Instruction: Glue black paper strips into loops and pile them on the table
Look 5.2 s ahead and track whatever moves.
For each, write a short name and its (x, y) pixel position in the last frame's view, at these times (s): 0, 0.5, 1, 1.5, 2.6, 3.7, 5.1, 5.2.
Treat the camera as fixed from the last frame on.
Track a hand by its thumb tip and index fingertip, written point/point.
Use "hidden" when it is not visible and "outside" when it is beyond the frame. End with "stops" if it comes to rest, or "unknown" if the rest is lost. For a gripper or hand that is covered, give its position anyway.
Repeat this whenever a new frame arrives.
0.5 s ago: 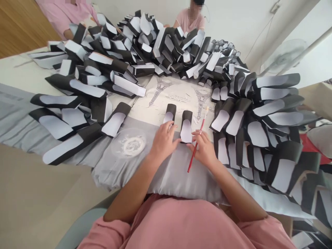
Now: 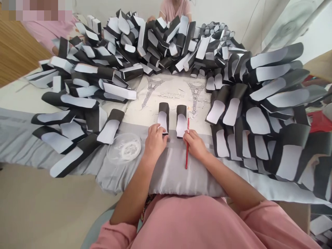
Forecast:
red glue brush: (188, 138) (187, 139) (186, 140) (192, 139) (191, 137) (197, 140) (199, 143) (200, 143)
black and white paper loop: (163, 119) (172, 121) (172, 120) (173, 121) (173, 120) (175, 124) (172, 125) (172, 125)
left hand: (166, 136)/(167, 133) (174, 138)/(175, 139) (174, 138)/(175, 138) (173, 132)/(172, 128) (177, 127)/(176, 128) (179, 127)/(185, 125) (179, 125)/(184, 129) (179, 125)/(184, 129)
right hand: (187, 139)/(182, 142) (187, 140)/(182, 144) (186, 140)/(182, 144) (188, 139)/(185, 141) (186, 139)/(185, 138) (184, 142)/(185, 138) (186, 149)/(184, 143) (187, 149)/(186, 143)

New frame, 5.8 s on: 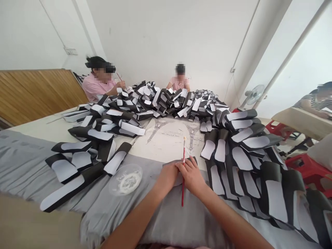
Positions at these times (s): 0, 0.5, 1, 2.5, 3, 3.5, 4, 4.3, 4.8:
left hand: (177, 169)/(182, 172) (174, 169)/(177, 172) (167, 171)/(167, 174) (170, 170)/(170, 174) (170, 170)/(171, 173) (167, 171)/(169, 168) (167, 171)/(168, 172) (160, 159)/(162, 151) (155, 160)/(161, 151)

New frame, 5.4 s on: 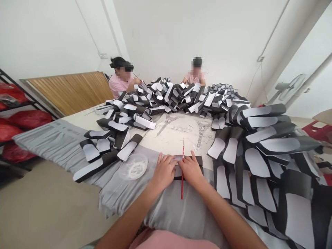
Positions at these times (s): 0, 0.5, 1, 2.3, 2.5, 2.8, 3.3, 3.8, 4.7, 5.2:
red glue brush: (183, 169) (183, 168) (191, 164) (206, 159) (203, 158) (200, 156) (205, 154) (184, 163) stops
black and white paper loop: (184, 160) (185, 161) (176, 157) (177, 143) (176, 144) (173, 144) (178, 142) (184, 155) (181, 159) (182, 159)
black and white paper loop: (182, 172) (181, 173) (177, 168) (165, 151) (164, 152) (160, 151) (181, 151) (188, 166) (182, 171) (187, 171)
left hand: (173, 165)/(179, 161) (176, 164)/(177, 167) (168, 163)/(171, 165) (173, 143)/(185, 145) (174, 147)/(185, 147) (171, 148)/(181, 148) (174, 152)/(176, 152) (176, 164)/(177, 164) (160, 156)/(165, 149) (184, 175)/(179, 172)
right hand: (183, 164)/(180, 165) (183, 165)/(180, 166) (185, 153)/(187, 146) (197, 150)/(199, 145) (194, 152)/(195, 146) (188, 153)/(190, 148) (191, 151)/(193, 146) (183, 162)/(179, 163) (181, 163)/(179, 165) (180, 166)/(180, 166)

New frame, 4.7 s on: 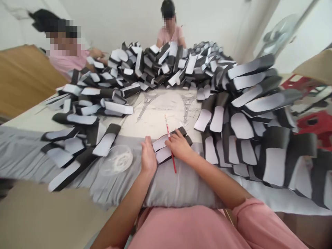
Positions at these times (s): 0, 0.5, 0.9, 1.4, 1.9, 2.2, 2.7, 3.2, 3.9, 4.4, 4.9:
red glue brush: (171, 144) (172, 145) (171, 147) (136, 136) (127, 137) (131, 135) (132, 135) (132, 135) (132, 134) (145, 139) (164, 142)
black and white paper loop: (169, 138) (170, 138) (167, 139) (167, 139) (218, 74) (266, 55) (253, 62) (252, 63) (248, 61) hidden hidden
black and white paper loop: (172, 150) (177, 148) (175, 149) (171, 152) (224, 97) (257, 74) (247, 77) (247, 78) (245, 78) hidden hidden
left hand: (144, 142)/(149, 133) (173, 155)/(168, 152) (174, 157)/(166, 156) (149, 145)/(141, 150) (145, 149)/(137, 153) (150, 148)/(141, 152) (151, 148)/(142, 151) (151, 148)/(143, 152) (151, 148)/(143, 151) (155, 150)/(145, 153) (92, 147)/(91, 146)
right hand: (168, 143)/(168, 145) (168, 145)/(169, 146) (167, 147)/(168, 147) (167, 145)/(165, 146) (233, 88)/(227, 91) (274, 65)/(275, 64) (259, 69)/(264, 68) (261, 63)/(267, 65) (251, 50)/(272, 64) (161, 140)/(141, 139) (160, 147)/(158, 144)

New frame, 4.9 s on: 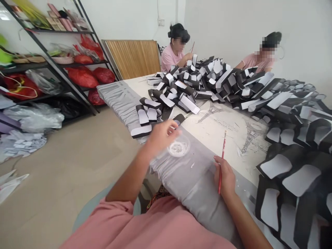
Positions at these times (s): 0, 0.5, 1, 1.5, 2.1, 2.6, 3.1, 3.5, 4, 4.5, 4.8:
red glue brush: (222, 162) (219, 163) (217, 163) (221, 161) (247, 159) (239, 156) (242, 157) (257, 154) (246, 149) (248, 150) (241, 152)
black and white paper loop: hidden hidden (163, 117) (176, 104) (230, 155) (222, 147) (216, 145) (212, 144) (218, 143) stops
black and white paper loop: hidden hidden (167, 114) (178, 106) (226, 151) (227, 148) (229, 148) (237, 145) (231, 151) stops
left hand: (181, 132)/(178, 130) (175, 119)/(164, 109) (168, 117)/(164, 109) (178, 109)/(176, 99) (225, 152)/(223, 144) (215, 146)/(219, 144) unknown
right hand: (216, 163)/(213, 158) (215, 166)/(210, 161) (214, 166)/(208, 161) (214, 165)/(212, 160) (228, 159)/(239, 152) (212, 162)/(230, 150) (220, 164)/(236, 150) (226, 162)/(246, 148) (227, 160)/(233, 147) (226, 159)/(235, 147) (224, 161)/(231, 148)

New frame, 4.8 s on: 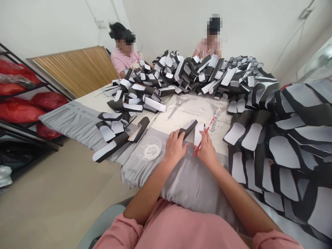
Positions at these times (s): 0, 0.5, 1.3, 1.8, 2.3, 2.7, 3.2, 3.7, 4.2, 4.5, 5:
red glue brush: (206, 131) (212, 128) (225, 122) (213, 144) (211, 149) (208, 152) (211, 149) (209, 152) (204, 152) (196, 156) (195, 157)
black and white paper loop: (187, 130) (186, 131) (185, 136) (184, 138) (182, 128) (182, 129) (181, 136) (185, 137) (180, 140) stops
black and white paper loop: (199, 134) (205, 133) (205, 138) (202, 140) (201, 139) (200, 138) (201, 134) (198, 137) (198, 139) (196, 139) (195, 139)
left hand: (187, 142)/(185, 132) (190, 132)/(193, 133) (196, 153)/(197, 146) (188, 154)/(190, 153) (183, 147)/(179, 147) (183, 148)/(181, 148) (186, 157)/(190, 158) (190, 160)/(193, 162) (187, 158)/(188, 157) (189, 159)/(191, 155) (188, 160)/(191, 157)
right hand: (197, 145)/(198, 131) (208, 141)/(202, 129) (211, 135)/(211, 124) (211, 151)/(206, 147) (210, 156)/(204, 153) (207, 157)/(202, 157) (208, 156)/(203, 154) (206, 157)/(201, 156) (203, 158)/(198, 158) (196, 162)/(192, 162) (195, 163)/(192, 163)

